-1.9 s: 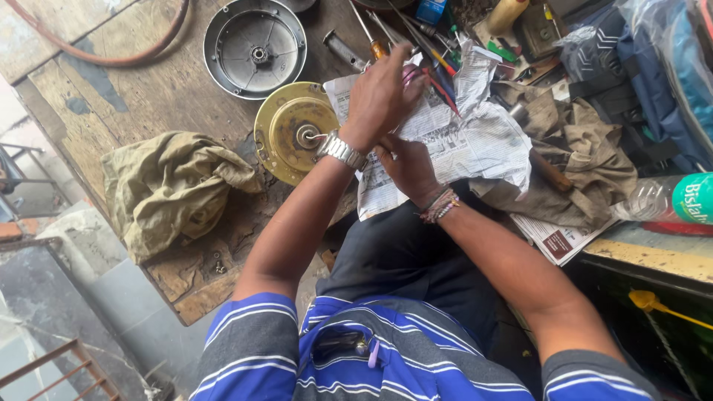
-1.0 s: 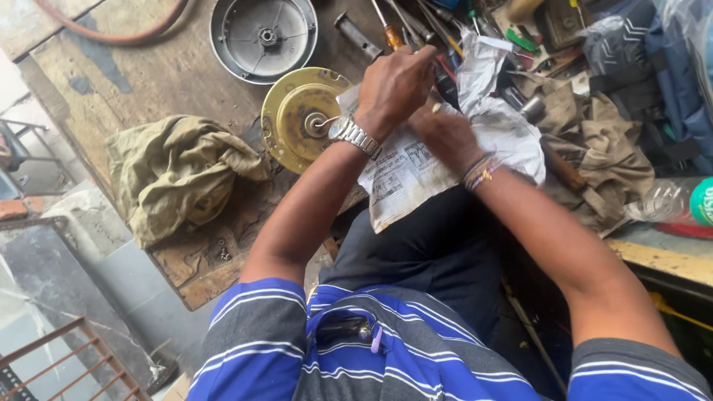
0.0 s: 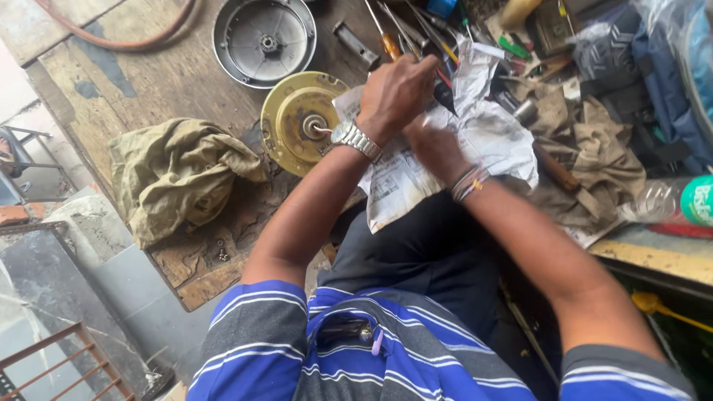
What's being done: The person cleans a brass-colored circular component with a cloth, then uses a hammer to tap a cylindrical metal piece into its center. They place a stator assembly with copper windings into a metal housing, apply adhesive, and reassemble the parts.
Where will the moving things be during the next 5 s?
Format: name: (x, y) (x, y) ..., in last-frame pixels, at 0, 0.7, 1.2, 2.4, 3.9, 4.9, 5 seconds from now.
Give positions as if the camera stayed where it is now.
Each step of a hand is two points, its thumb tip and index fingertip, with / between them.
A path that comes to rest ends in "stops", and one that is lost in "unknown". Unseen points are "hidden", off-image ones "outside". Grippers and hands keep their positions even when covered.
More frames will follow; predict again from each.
left hand: (435, 69)/(427, 68) (432, 80)/(425, 72) (428, 75)/(419, 72) (419, 73)/(415, 71) (433, 80)/(425, 76) (433, 77)/(425, 78) (428, 73)/(422, 74)
right hand: (409, 136)/(406, 133) (408, 143)/(408, 142) (396, 139)/(397, 134) (391, 150)/(378, 142) (393, 154)/(385, 143) (417, 143)/(411, 131) (432, 135)/(428, 127)

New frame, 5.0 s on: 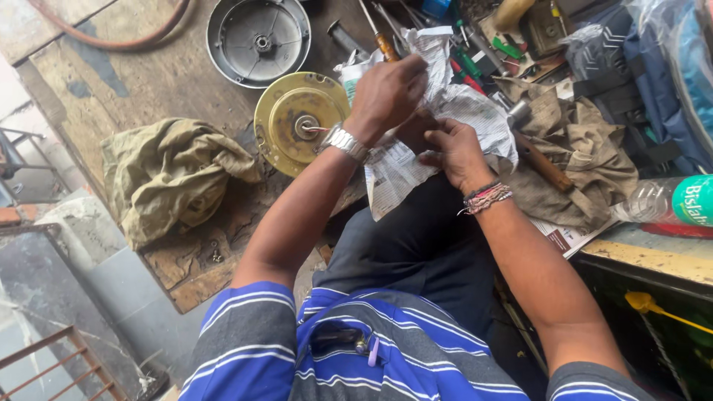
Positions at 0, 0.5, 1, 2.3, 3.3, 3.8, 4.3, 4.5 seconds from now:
pink metal ring: hidden (411, 99) (392, 120) hidden (400, 119) hidden hidden hidden
left hand: (423, 74)/(416, 75) (421, 72)/(414, 66) (420, 72)/(416, 67) (423, 76)/(424, 68) (415, 61)/(409, 57) (427, 69)/(418, 63) (419, 65)/(410, 62) (419, 64)/(410, 58)
right hand: (427, 136)/(423, 128) (426, 122)/(445, 95) (411, 124)/(404, 119) (408, 141)/(398, 136) (382, 150)/(380, 146) (403, 134)/(399, 134) (392, 143)/(387, 137) (399, 132)/(392, 130)

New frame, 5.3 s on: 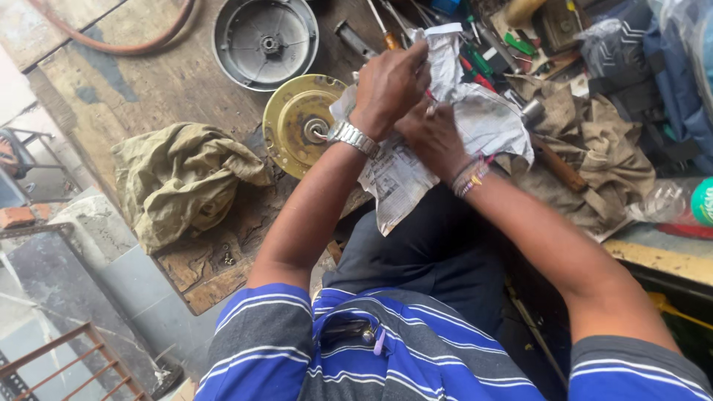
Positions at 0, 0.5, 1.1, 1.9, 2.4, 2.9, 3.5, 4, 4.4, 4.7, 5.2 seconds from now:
right hand: (403, 132)/(401, 133) (408, 127)/(398, 125) (404, 132)/(395, 132) (404, 133)/(398, 128) (383, 149)/(382, 137) (398, 143)/(389, 132) (397, 141)/(389, 128) (396, 123)/(397, 126) (402, 133)/(394, 123) (399, 133)/(396, 125) (404, 125)/(395, 118)

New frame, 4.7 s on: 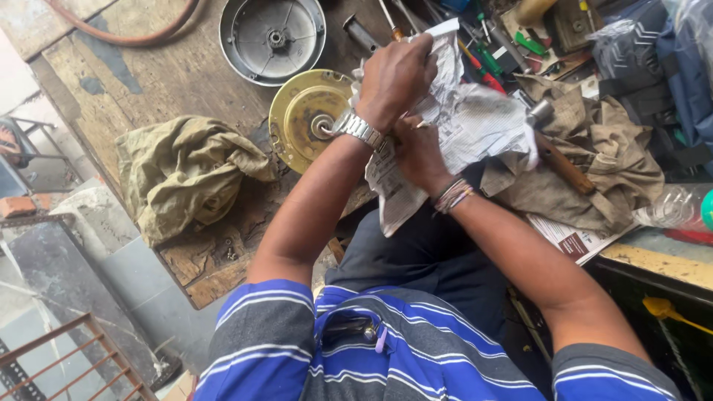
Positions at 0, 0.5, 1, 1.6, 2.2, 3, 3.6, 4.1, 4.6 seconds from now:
brown sandpaper piece: hidden hidden hidden (472, 110) (451, 121) hidden hidden hidden hidden
left hand: (432, 56)/(421, 54) (434, 53)/(423, 49) (438, 55)/(427, 48) (421, 55)/(414, 55) (429, 69)/(415, 64) (435, 62)/(426, 39) (431, 66)/(424, 44) (433, 67)/(426, 53) (433, 65)/(425, 51)
right hand: (404, 131)/(402, 123) (410, 123)/(401, 116) (411, 133)/(402, 125) (473, 116)/(478, 105) (458, 117)/(469, 101) (411, 130)/(401, 118) (393, 142)/(390, 138) (402, 137)/(392, 127) (416, 134)/(407, 127)

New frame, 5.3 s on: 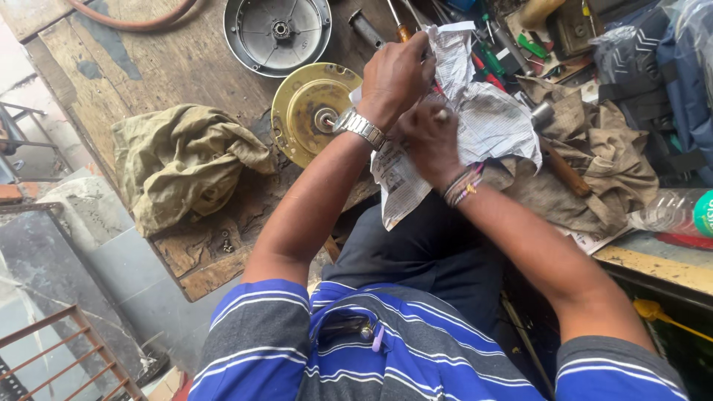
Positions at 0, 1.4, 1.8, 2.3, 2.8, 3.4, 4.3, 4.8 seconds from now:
pink metal ring: hidden (401, 115) hidden hidden hidden hidden hidden (404, 22)
crumpled newspaper sheet: (462, 120) (462, 120) (462, 120) (462, 120) (462, 120) (462, 120) (454, 125) (445, 99)
left hand: (432, 60)/(427, 39) (430, 50)/(424, 46) (434, 53)/(427, 48) (440, 56)/(437, 52) (442, 58)/(441, 52) (439, 56)/(439, 49) (440, 60)/(434, 50) (411, 21)/outside
right hand: (412, 131)/(399, 125) (416, 116)/(412, 115) (417, 119)/(406, 121) (412, 129)/(400, 124) (423, 118)/(418, 116) (422, 110)/(419, 114) (480, 120)/(500, 104) (480, 98)/(524, 39)

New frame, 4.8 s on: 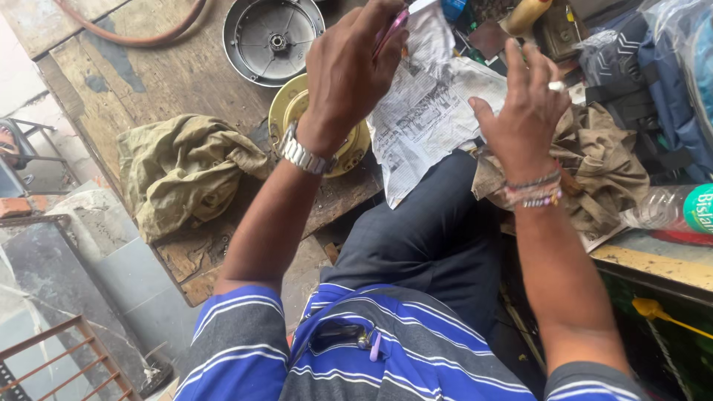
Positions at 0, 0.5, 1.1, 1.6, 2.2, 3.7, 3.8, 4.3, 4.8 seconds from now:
pink metal ring: (390, 31) (243, 33) (206, 141) stops
crumpled newspaper sheet: (429, 111) (429, 111) (429, 111) (424, 103) (231, 56) (178, 78) stops
brass-colored round motor housing: (316, 125) (316, 125) (316, 125) (316, 125) (316, 125) (320, 126) (320, 124) (367, 117) (370, 115)
wooden-handled hammer: (563, 178) (563, 178) (563, 178) (563, 178) (563, 178) (563, 178) (550, 138) (534, 141) (459, 107)
left hand: (399, 31)/(397, 11) (228, 57)/(218, 52) (271, 145)/(258, 126) (409, 152)/(401, 149) (188, 60)/(180, 44) (336, 136)/(312, 86) (332, 129)/(317, 82) (378, 116)/(374, 74) (378, 148)/(346, 81)
right hand: (472, 103)/(511, 46) (416, 175)/(426, 149) (390, 172)/(413, 131) (460, 146)/(461, 129) (424, 166)/(432, 138) (518, 153)/(536, 131) (533, 167)/(550, 147) (533, 166)/(543, 142) (463, 135)/(470, 123)

